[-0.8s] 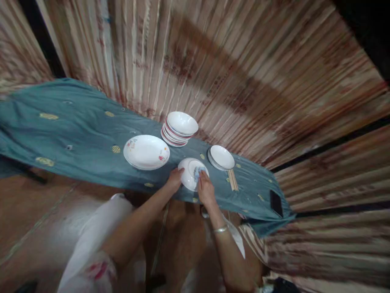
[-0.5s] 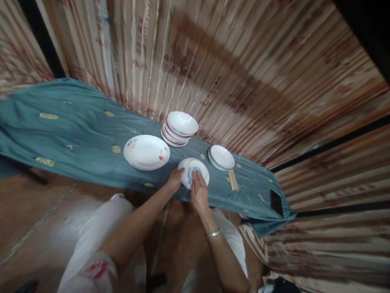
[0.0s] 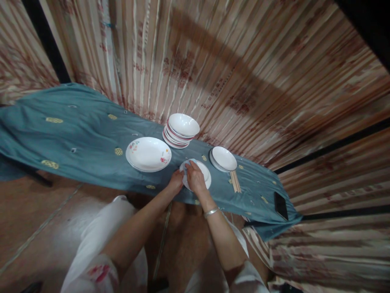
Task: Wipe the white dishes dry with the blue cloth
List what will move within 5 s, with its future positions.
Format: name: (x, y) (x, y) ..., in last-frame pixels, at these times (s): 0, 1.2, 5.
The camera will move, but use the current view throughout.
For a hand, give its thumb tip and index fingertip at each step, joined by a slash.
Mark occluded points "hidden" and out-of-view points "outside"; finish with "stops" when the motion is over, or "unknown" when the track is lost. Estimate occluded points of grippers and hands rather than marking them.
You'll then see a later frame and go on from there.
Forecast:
small light blue cloth: (186, 167) (207, 168) (209, 169)
left hand: (188, 170)/(186, 171) (189, 168)/(186, 170) (177, 164)/(186, 162)
right hand: (188, 171)/(184, 164) (210, 169)/(206, 167) (211, 172)/(209, 169)

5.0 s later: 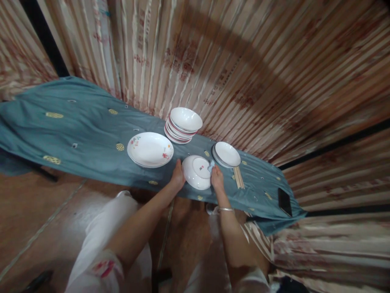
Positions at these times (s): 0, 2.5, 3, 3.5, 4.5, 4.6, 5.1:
small light blue cloth: (211, 165) (189, 169) (204, 167) (211, 177) (219, 176) (219, 175) (215, 163)
white plate with flower pattern: (197, 173) (199, 172) (208, 164) (203, 163) (203, 172) stops
left hand: (180, 160)/(189, 158) (190, 162)/(190, 165) (202, 164)/(204, 166) (208, 176)/(214, 174) unknown
right hand: (214, 168)/(212, 165) (190, 177)/(189, 166) (203, 177)/(207, 164) (199, 184)/(213, 175) (221, 181)/(219, 177) (220, 179)/(218, 175) (214, 168)/(212, 163)

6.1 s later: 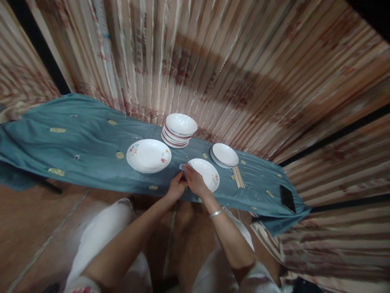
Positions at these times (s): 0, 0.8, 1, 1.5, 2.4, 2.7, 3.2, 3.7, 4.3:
small light blue cloth: (183, 168) (201, 184) (206, 185) (214, 179) (224, 177) (224, 190) (227, 184) (240, 171) (236, 169)
white plate with flower pattern: (202, 176) (202, 175) (202, 176) (202, 176) (203, 175) (203, 175) (211, 165) (230, 154) (228, 153)
left hand: (189, 182)/(190, 171) (190, 179)/(189, 171) (189, 180)/(189, 171) (190, 180)/(188, 171) (192, 179)/(189, 171) (194, 178)/(189, 171) (200, 168)/(193, 160) (221, 154)/(217, 150) (217, 151)/(215, 149)
right hand: (187, 173)/(181, 166) (207, 201)/(197, 188) (212, 201)/(205, 187) (218, 190)/(215, 176) (229, 175)/(225, 173) (223, 181)/(221, 185) (230, 174)/(224, 175) (246, 166)/(243, 166) (241, 164)/(239, 162)

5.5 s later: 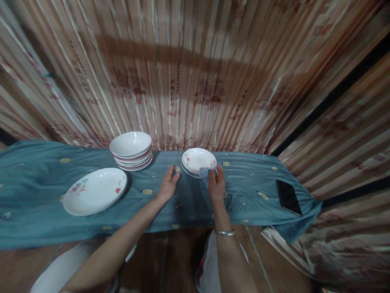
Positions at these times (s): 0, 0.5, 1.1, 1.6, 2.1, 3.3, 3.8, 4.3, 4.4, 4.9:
small light blue cloth: (207, 173) (156, 200) (125, 219) (121, 218) (117, 220) (174, 222) (184, 216) (184, 186) (172, 185) (154, 198)
white plate with flower pattern: (96, 190) (96, 190) (96, 190) (98, 193) (94, 194) (147, 200) (159, 195) stops
left hand: (176, 175)/(172, 167) (120, 192)/(113, 177) unknown
right hand: (212, 171)/(215, 165) (154, 190)/(151, 187) (118, 210)/(126, 188) (115, 209)/(127, 185) (111, 210)/(124, 185) (173, 210)/(173, 193) (181, 207)/(182, 192) (184, 188)/(188, 177) (175, 191)/(178, 179) (167, 189)/(163, 185)

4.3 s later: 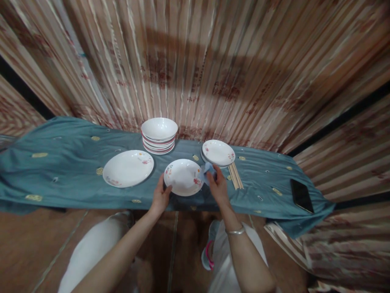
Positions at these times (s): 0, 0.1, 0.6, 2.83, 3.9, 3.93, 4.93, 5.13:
small light blue cloth: (206, 172) (195, 170) (179, 179) (186, 181) (182, 179) (182, 179) (180, 178) (177, 179)
left hand: (172, 184)/(166, 172) (172, 184)/(166, 172) (172, 185)/(167, 172) (177, 177)/(180, 179) (173, 173)/(170, 173) (173, 172)/(170, 172) (169, 184)/(171, 172) (169, 184)/(170, 172)
right hand: (207, 173)/(210, 165) (198, 175)/(200, 165) (191, 173)/(187, 169) (194, 169)/(190, 172) (194, 170)/(191, 170) (194, 170)/(191, 169) (180, 184)/(176, 183) (175, 186)/(167, 184)

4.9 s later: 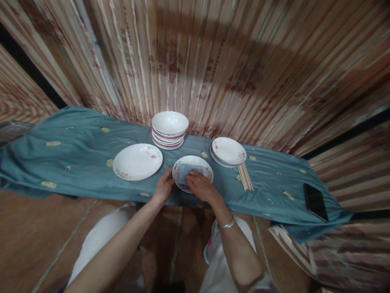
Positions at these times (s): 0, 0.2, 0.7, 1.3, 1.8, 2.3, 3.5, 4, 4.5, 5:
small light blue cloth: (188, 174) (185, 175) (178, 165) (186, 158) (197, 159) (204, 170) (193, 194) (175, 187) (172, 177) (173, 166)
left hand: (178, 180)/(179, 168) (178, 180)/(179, 167) (177, 180)/(179, 166) (177, 180)/(178, 167) (178, 180)/(179, 167) (178, 180)/(179, 168) (178, 180)/(180, 168) (172, 171)/(177, 168) (167, 167)/(173, 167) (168, 168)/(173, 165)
right hand: (188, 180)/(184, 179) (183, 182)/(176, 179) (174, 176)/(172, 165) (180, 168)/(181, 157) (195, 167)/(196, 158) (208, 175)/(205, 168) (202, 193)/(196, 197) (184, 189)/(176, 187) (177, 183)/(169, 175) (177, 176)/(173, 163)

